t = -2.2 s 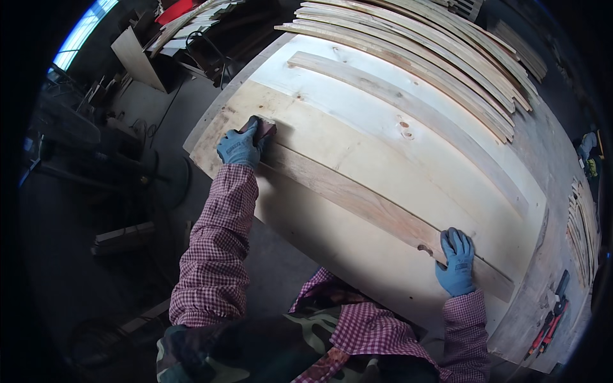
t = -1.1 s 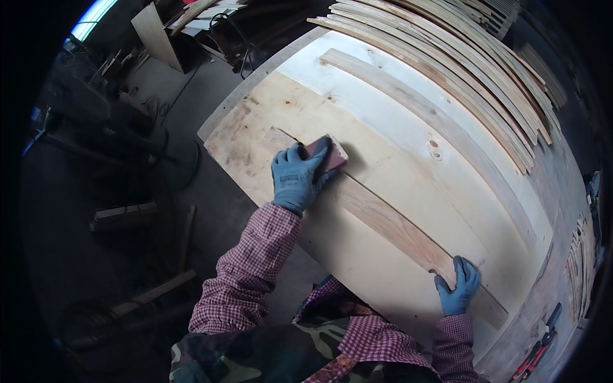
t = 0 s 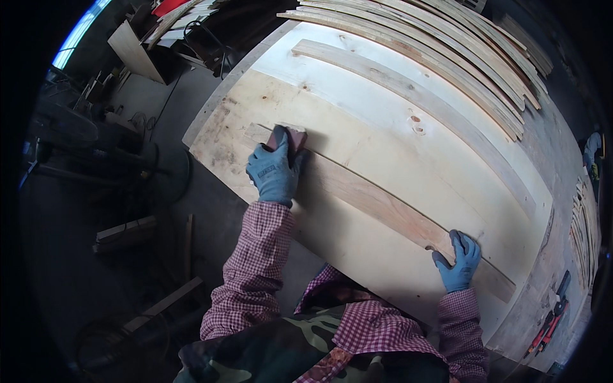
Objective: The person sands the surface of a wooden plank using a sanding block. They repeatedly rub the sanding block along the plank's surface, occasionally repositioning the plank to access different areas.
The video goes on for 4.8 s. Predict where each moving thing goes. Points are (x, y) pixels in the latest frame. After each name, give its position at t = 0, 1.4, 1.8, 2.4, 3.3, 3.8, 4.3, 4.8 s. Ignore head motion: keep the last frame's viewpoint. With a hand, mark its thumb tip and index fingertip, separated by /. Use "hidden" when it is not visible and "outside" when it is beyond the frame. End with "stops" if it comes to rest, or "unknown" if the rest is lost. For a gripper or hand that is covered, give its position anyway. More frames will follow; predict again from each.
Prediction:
red sandpaper sanding block: (289, 140) (297, 130) (451, 240) (408, 230) (495, 253) (435, 240) (514, 275) (466, 239)
wooden plank with a notched bark edge: (375, 203) (391, 211) (396, 213) (410, 231) (411, 227) (421, 229) (421, 227) (418, 220)
left hand: (299, 154)/(280, 127) (296, 144)/(288, 114) (446, 247)/(460, 219) (344, 163)/(358, 138) (347, 160)/(354, 140) (346, 159)/(353, 140) (344, 204)/(368, 170) (371, 190)/(374, 175)
right hand: (435, 254)/(454, 231) (421, 266)/(463, 222) (421, 268)/(465, 226) (394, 246)/(414, 218) (480, 253)/(504, 249) (418, 249)/(449, 232) (505, 275)/(519, 278) (445, 246)/(477, 233)

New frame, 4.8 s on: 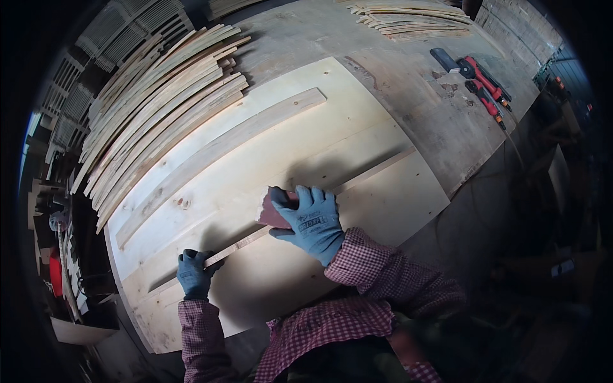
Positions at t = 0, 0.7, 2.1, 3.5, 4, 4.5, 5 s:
red sandpaper sanding block: (278, 209) (429, 150) (227, 252) (249, 228) (167, 257) (267, 209) (213, 231)
wooden plank with a notched bark edge: (268, 230) (290, 217) (243, 238) (251, 232) (241, 240) (243, 235) (261, 224)
left hand: (220, 263)/(209, 255) (220, 262)/(210, 257) (217, 253)/(196, 224) (267, 247)/(244, 210) (177, 261)/(156, 252) (288, 215)/(264, 187) (231, 234)/(204, 221)
right hand: (275, 232)/(275, 195) (431, 138)/(438, 136) (242, 270)/(221, 250) (304, 218)/(296, 186) (306, 212)/(306, 195) (313, 205)/(317, 187) (314, 203)/(313, 187)

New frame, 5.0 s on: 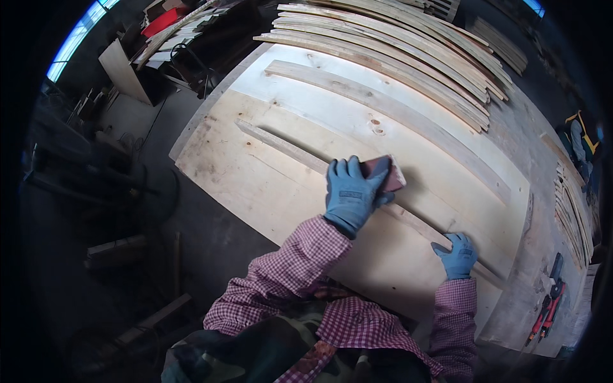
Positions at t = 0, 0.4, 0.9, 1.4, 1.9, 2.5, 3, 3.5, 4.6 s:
red sandpaper sanding block: (379, 175) (283, 120) (405, 224) (379, 186) (244, 104) (283, 150) (282, 162) (240, 134) (367, 223)
wooden plank with a notched bark edge: (388, 208) (366, 197) (354, 200) (380, 202) (353, 187) (360, 213) (356, 216) (351, 214) (411, 243)
left hand: (387, 195)/(385, 162) (290, 133)/(278, 107) (409, 248)/(421, 210) (389, 205)/(387, 172) (253, 115)/(236, 98) (291, 166)/(282, 140) (289, 179)/(280, 153) (244, 145)/(231, 126) (376, 223)/(376, 184)
right hand: (434, 245)/(445, 236) (431, 246)/(442, 237) (433, 258)/(439, 240) (439, 249)/(450, 240) (437, 248)/(448, 239) (423, 270)/(437, 244) (424, 266)/(436, 243) (419, 265)/(435, 238) (361, 254)/(371, 217)

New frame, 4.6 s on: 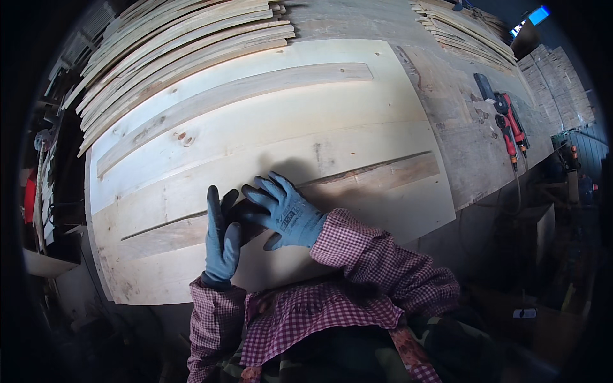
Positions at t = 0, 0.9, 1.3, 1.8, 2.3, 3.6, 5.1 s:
red sandpaper sanding block: (247, 218) (267, 210) (449, 154) (297, 198) (256, 233) (116, 270) (219, 72)
wooden plank with a notched bark edge: (302, 198) (294, 203) (289, 207) (278, 217) (244, 227) hidden (196, 218)
left hand: (235, 224)/(214, 189) (215, 233)/(194, 196) (216, 241)/(196, 209) (212, 242)/(195, 228) (223, 238)/(206, 224) (233, 221)/(229, 207) (174, 142)/(150, 126)
right hand: (267, 246)/(245, 212) (269, 236)/(268, 202) (437, 168)/(455, 154) (295, 224)/(298, 188) (281, 254)/(273, 220) (153, 271)/(137, 252) (248, 86)/(244, 67)

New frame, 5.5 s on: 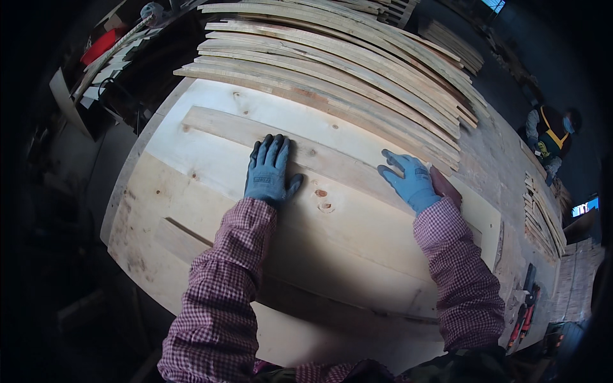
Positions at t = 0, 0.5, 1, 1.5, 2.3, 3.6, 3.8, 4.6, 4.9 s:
red sandpaper sanding block: (446, 189) (446, 189) (446, 189) (437, 186) (351, 153) (321, 137) (393, 124) (451, 191) (451, 191)
left hand: (297, 176)/(286, 138) (300, 177)/(289, 138) (273, 169)/(276, 144) (300, 176)/(288, 138) (295, 176)/(288, 140) (291, 177)/(287, 144) (292, 175)/(290, 140) (292, 176)/(289, 139) unknown
right hand: (382, 172)/(385, 158) (359, 160)/(368, 157) (243, 163)/(245, 125) (428, 194)/(443, 169) (341, 173)/(350, 142) (320, 174)/(327, 116) (377, 147)/(394, 109) (408, 166)/(406, 166) (405, 180)/(401, 174)

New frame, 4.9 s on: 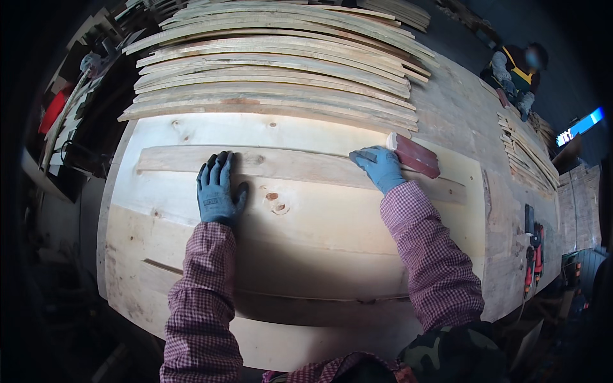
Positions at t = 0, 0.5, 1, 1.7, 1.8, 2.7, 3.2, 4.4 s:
wooden plank with a notched bark edge: (292, 309) (292, 309) (271, 295) (198, 286) (203, 287) (294, 162) (314, 164) (298, 173)
right hand: (355, 156)/(350, 151) (391, 151)/(384, 152) (357, 221)/(348, 186) (386, 291)/(397, 256) (386, 286)/(402, 251) (413, 201)/(426, 173) (415, 139)/(425, 129) (396, 117)/(394, 114)

